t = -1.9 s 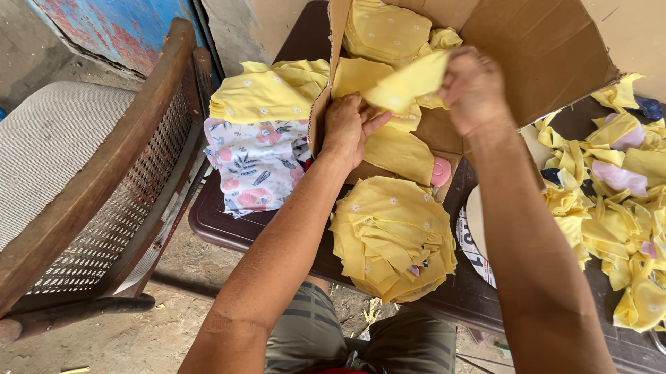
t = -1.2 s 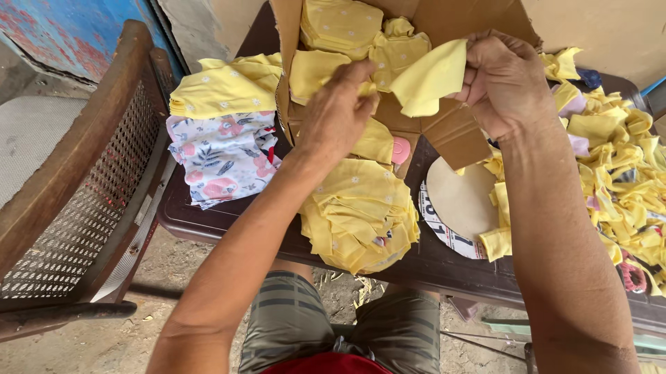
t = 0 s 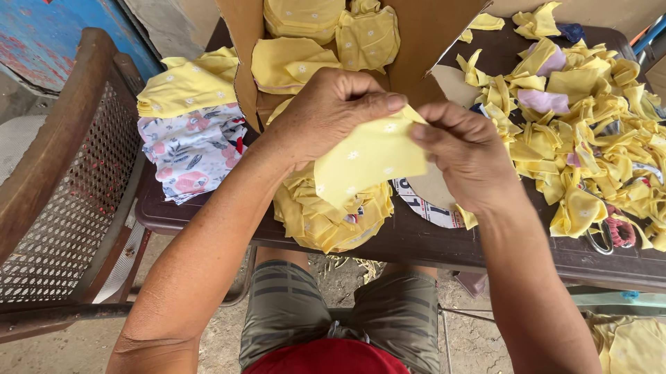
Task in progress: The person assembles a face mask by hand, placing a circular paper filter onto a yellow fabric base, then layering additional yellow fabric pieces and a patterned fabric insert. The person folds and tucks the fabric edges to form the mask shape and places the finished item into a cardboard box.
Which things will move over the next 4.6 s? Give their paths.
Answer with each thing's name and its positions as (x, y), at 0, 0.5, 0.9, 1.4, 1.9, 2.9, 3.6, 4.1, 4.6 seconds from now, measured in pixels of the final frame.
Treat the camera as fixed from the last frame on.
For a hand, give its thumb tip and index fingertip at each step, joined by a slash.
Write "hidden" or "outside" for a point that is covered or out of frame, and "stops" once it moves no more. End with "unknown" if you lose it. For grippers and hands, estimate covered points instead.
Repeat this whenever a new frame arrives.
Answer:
yellow half-round fabric piece: (371, 154) (404, 126) (367, 152) (363, 173) (407, 181) (353, 172) (351, 208) (340, 200) (347, 208)
left hand: (398, 106)/(387, 120) (410, 184)/(379, 130) (352, 129)/(357, 126) (373, 116)/(380, 115) (401, 196)/(411, 156) (323, 150)/(321, 147) (289, 187)/(292, 180) (295, 173)/(292, 174) (293, 195)/(295, 195)
right hand: (415, 127)/(409, 114) (427, 108)/(421, 94) (419, 122)/(406, 116) (387, 170)/(390, 155) (397, 133)/(397, 128) (402, 149)/(397, 149) (416, 180)/(410, 175) (383, 172)/(382, 175) (405, 182)/(400, 184)

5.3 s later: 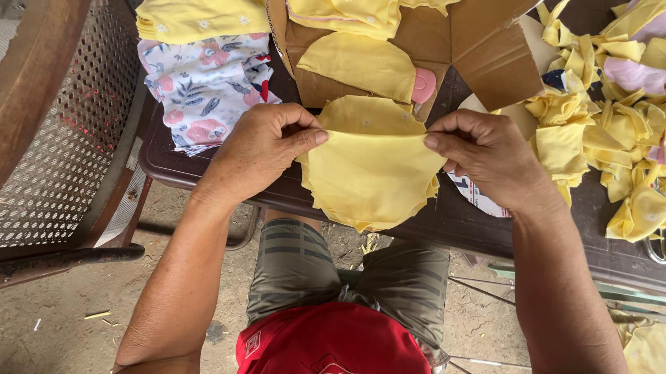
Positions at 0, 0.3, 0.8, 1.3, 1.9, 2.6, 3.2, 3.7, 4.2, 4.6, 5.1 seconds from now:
yellow half-round fabric piece: (371, 175) (369, 173) (386, 170) (375, 172) (365, 175) (365, 175) (368, 172) (343, 177) (344, 196) (354, 227) (390, 276)
round layered yellow fabric pad: (369, 161) (369, 161) (369, 161) (369, 161) (369, 161) (369, 161) (368, 161) (343, 165) (342, 186) (353, 217) (392, 264)
left hand: (324, 137)/(320, 136) (321, 132)/(316, 132) (398, 191)/(373, 117) (392, 194)/(358, 119) (328, 233)/(328, 227) (344, 230)/(350, 236) (332, 227)/(349, 229) (319, 226)/(332, 233) (321, 246)/(331, 250) (326, 270)/(342, 264) (348, 256)/(355, 238)
right hand: (429, 141)/(428, 142) (427, 138)/(429, 143) (411, 173)/(409, 126) (386, 189)/(392, 131) (458, 183)/(456, 176) (411, 252)/(408, 240) (438, 183)/(456, 149) (405, 155)/(422, 123) (392, 260)/(386, 247) (401, 252)/(387, 243) (468, 274)/(439, 264)

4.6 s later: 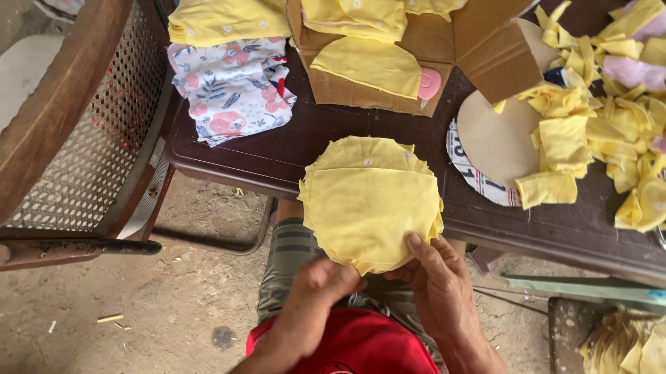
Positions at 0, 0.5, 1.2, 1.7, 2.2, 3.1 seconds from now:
yellow half-round fabric piece: (370, 216) (407, 261) (647, 369) outside outside outside
round layered yellow fabric pad: (370, 205) (407, 248) (654, 356) outside outside outside
left hand: (345, 254)/(360, 252) (366, 239)/(372, 225) (624, 320)/(621, 314) outside outside outside
right hand: (417, 238)/(402, 232) (482, 259)/(454, 252) outside outside outside outside

